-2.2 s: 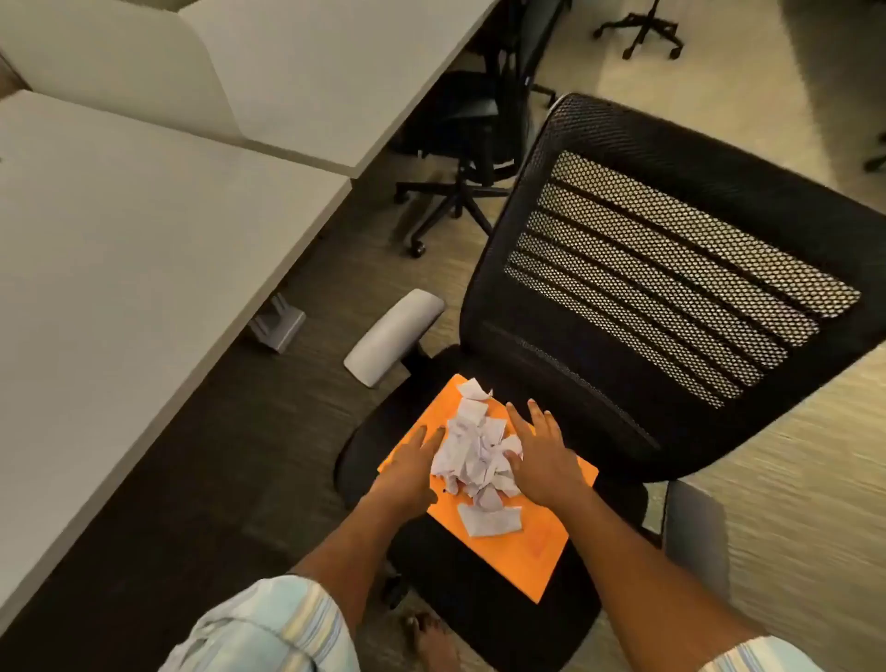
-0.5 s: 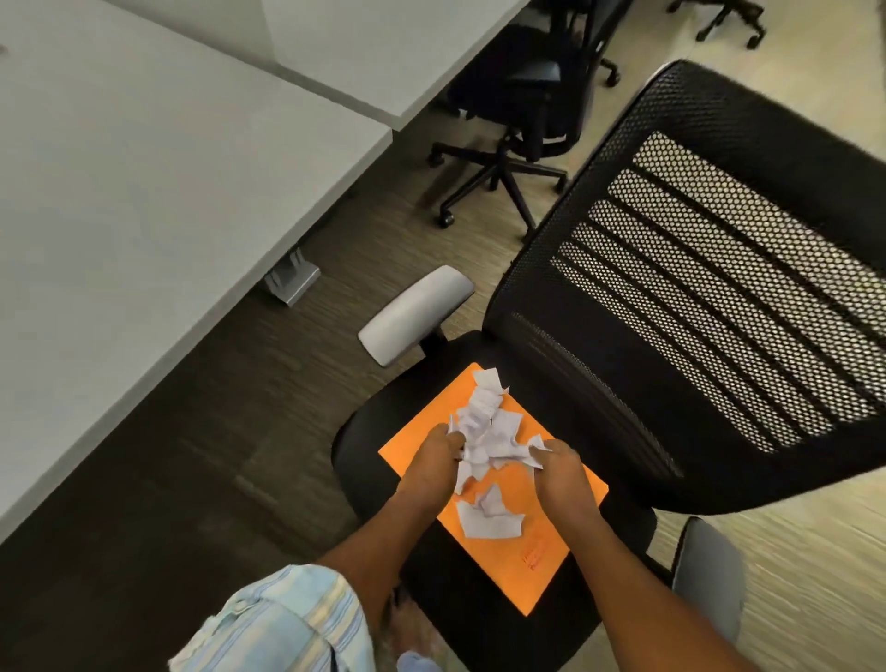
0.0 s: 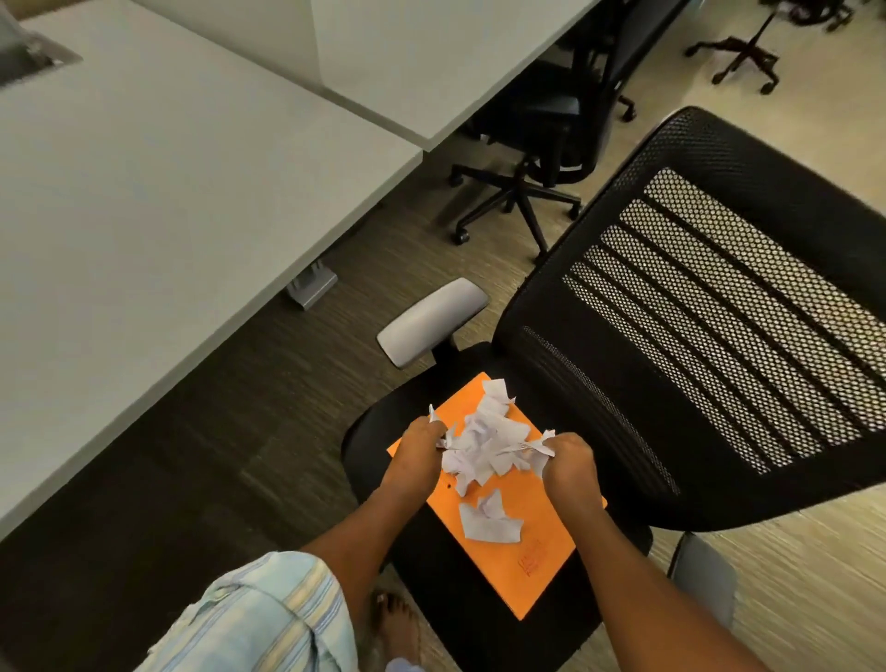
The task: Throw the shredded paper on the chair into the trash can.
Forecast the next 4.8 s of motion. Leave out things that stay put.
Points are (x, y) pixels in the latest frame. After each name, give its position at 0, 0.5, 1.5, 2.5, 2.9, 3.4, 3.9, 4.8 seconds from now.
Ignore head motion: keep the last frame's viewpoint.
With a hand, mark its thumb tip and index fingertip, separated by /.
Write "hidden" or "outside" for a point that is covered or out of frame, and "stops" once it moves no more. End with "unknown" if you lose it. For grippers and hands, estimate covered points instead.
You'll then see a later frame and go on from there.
bunch of white paper scraps: (444, 438) (416, 431) (180, 624) outside outside outside stops
bunch of white paper scraps: (537, 448) (513, 427) (238, 539) outside outside outside outside outside
left hand: (441, 445)/(448, 453) (403, 442)/(408, 445) outside outside outside outside outside outside
right hand: (555, 459)/(544, 450) (524, 443)/(524, 430) (191, 582)/(201, 564) outside outside outside outside outside/(110, 671)

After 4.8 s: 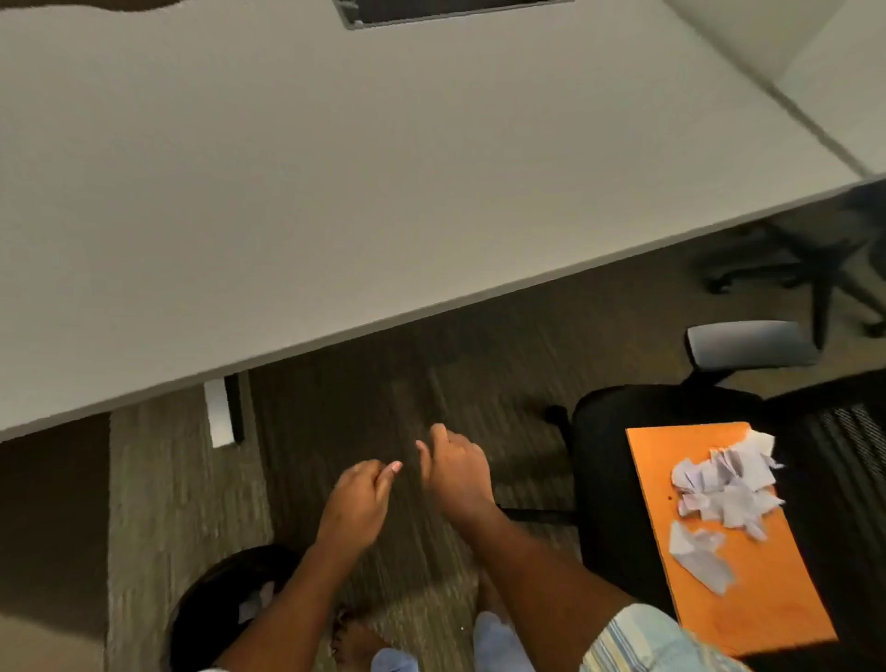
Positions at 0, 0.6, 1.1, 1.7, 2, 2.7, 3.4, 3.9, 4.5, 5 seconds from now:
bunch of white paper scraps: (700, 489) (700, 489) (700, 489) (700, 489) (707, 490) (712, 485) (712, 466) (629, 446) (362, 514) (159, 652)
bunch of white paper scraps: (743, 481) (743, 481) (743, 481) (743, 481) (736, 475) (741, 483) (771, 460) (678, 429) (409, 460) (206, 582)
left hand: (392, 467)/(388, 490) (659, 481)/(650, 439) (715, 522)/(735, 462) (702, 510)/(725, 471) (702, 490)/(708, 476) (698, 467)/(708, 472) (702, 448)/(709, 443) (611, 433)/(621, 432) (332, 526)/(343, 524) (141, 666)/outside
right hand: (419, 439)/(427, 440) (712, 481)/(739, 463) (753, 522)/(788, 461) (729, 529)/(732, 454) (734, 511)/(721, 467) (760, 499)/(744, 484) (806, 493)/(785, 482) (707, 453)/(689, 443) (427, 482)/(399, 464) (226, 589)/(214, 590)

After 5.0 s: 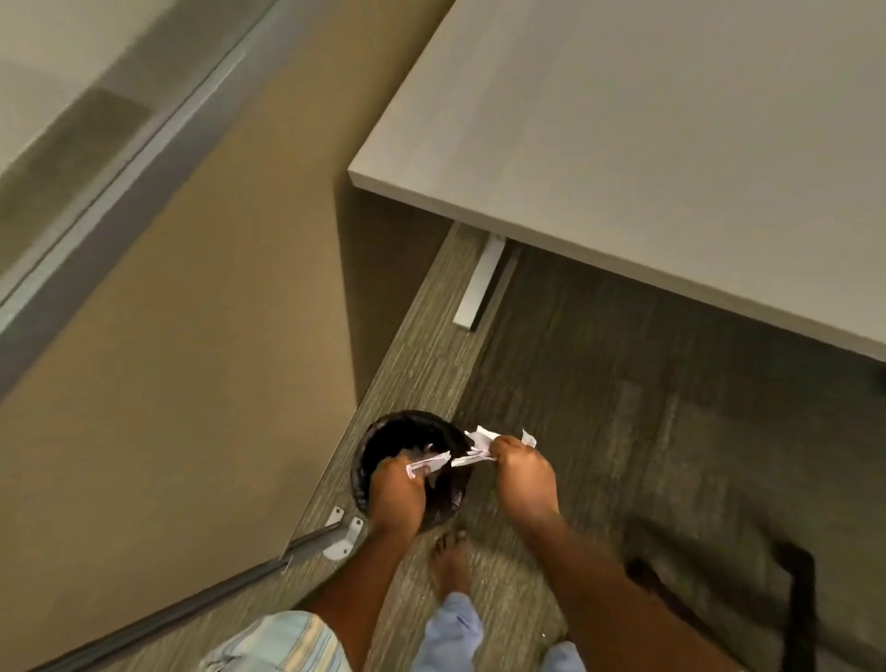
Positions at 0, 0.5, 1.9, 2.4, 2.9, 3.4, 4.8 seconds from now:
bunch of white paper scraps: (426, 464) (383, 458) hidden hidden hidden hidden hidden
bunch of white paper scraps: (486, 445) (412, 455) hidden hidden hidden hidden hidden
left hand: (419, 466)/(417, 475) (381, 461)/(372, 465) (448, 429)/(449, 441) (627, 515)/(617, 492) outside outside outside
right hand: (501, 466)/(489, 457) (418, 459)/(413, 451) (475, 424)/(476, 427) (718, 505)/(733, 483) outside outside outside

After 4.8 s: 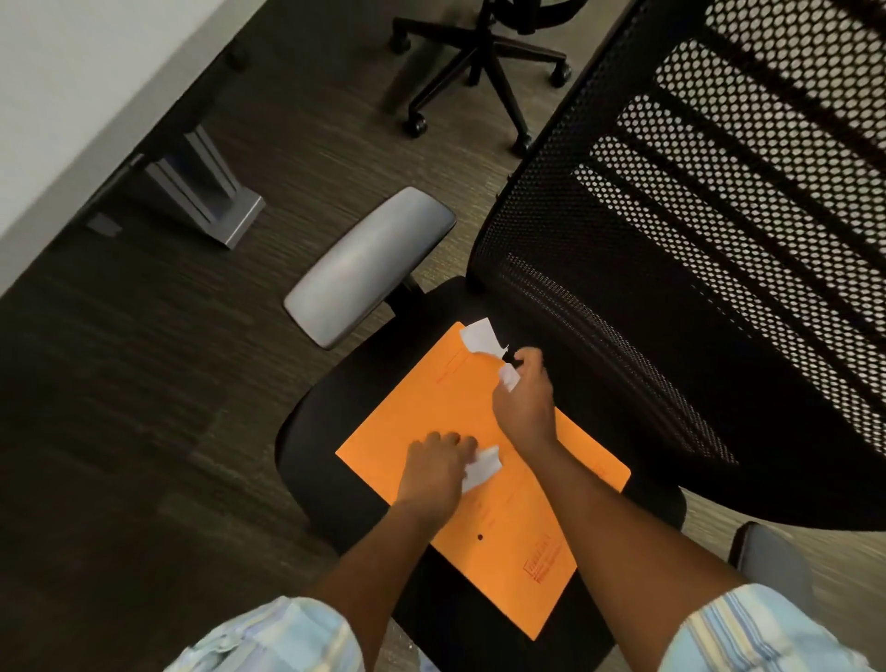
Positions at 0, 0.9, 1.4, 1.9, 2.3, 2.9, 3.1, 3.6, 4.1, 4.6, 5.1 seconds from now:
large white paper scrap: (480, 468) (375, 428) (277, 532) outside outside outside outside outside outside outside hidden
small white paper scraps: (487, 342) (428, 385) (297, 516) outside outside outside outside outside hidden hidden hidden
left hand: (458, 464)/(472, 446) (353, 442)/(350, 427) (213, 614)/(212, 584) outside outside outside outside outside outside outside outside
right hand: (506, 378)/(513, 355) (435, 387)/(440, 391) (313, 524)/(321, 535) outside outside outside outside outside outside outside (232, 630)/(262, 628)

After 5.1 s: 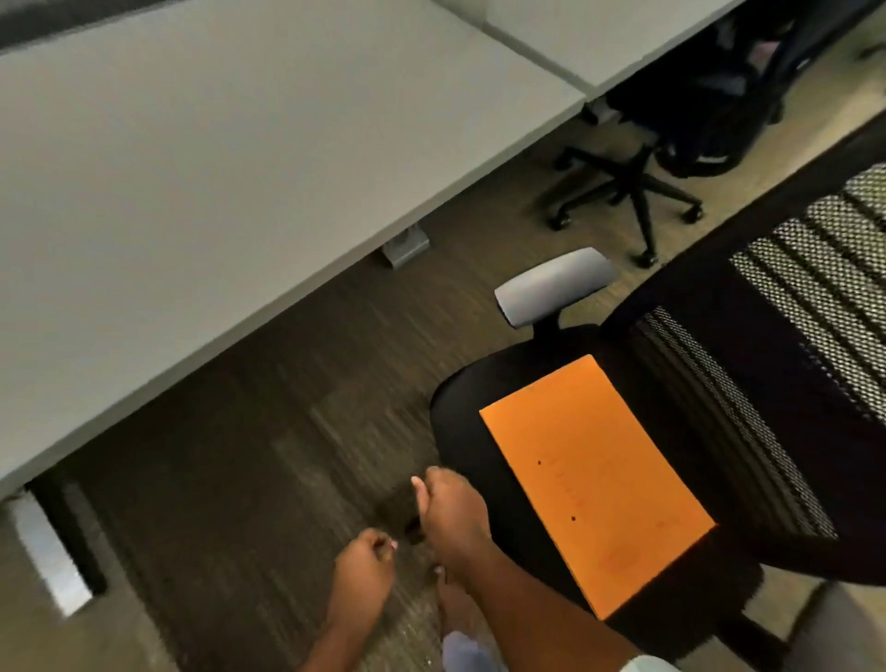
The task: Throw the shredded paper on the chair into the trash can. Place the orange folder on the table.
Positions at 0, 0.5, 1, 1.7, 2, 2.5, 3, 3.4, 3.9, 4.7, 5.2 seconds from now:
orange folder: (595, 479) (595, 479) (593, 476) (580, 459) (572, 439) (528, 343) (288, 207) outside outside outside outside
left hand: (390, 554)/(397, 553) (534, 497)/(524, 495) (547, 484)/(532, 489) (542, 460)/(536, 435) (515, 440)/(517, 410) (450, 344)/(450, 316) (124, 270)/(85, 242) outside outside outside outside
right hand: (416, 475)/(425, 490) (599, 423)/(606, 424) (629, 453)/(659, 434) (616, 446)/(644, 444) (611, 442)/(624, 437) (579, 327)/(595, 320) (380, 177)/(400, 162) outside/(79, 56) outside outside outside

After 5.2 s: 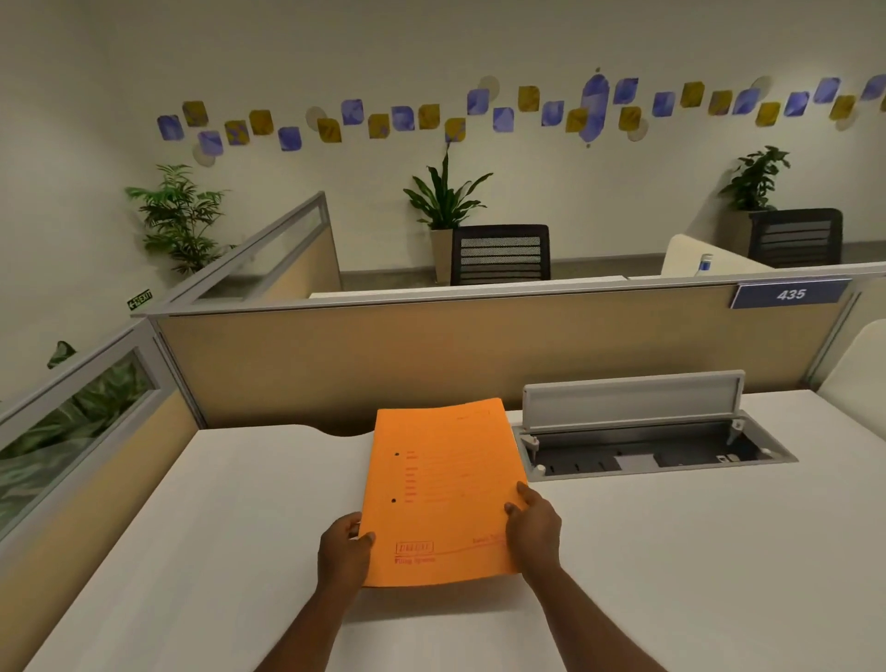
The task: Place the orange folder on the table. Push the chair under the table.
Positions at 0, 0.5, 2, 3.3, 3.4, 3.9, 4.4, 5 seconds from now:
left hand: (369, 540)/(368, 523) (380, 534)/(371, 521) (391, 527)/(383, 521) outside outside outside unknown
right hand: (515, 507)/(525, 489) (503, 511)/(519, 495) (499, 502)/(521, 484) (542, 623)/(552, 620) (542, 663)/(553, 658) outside unknown

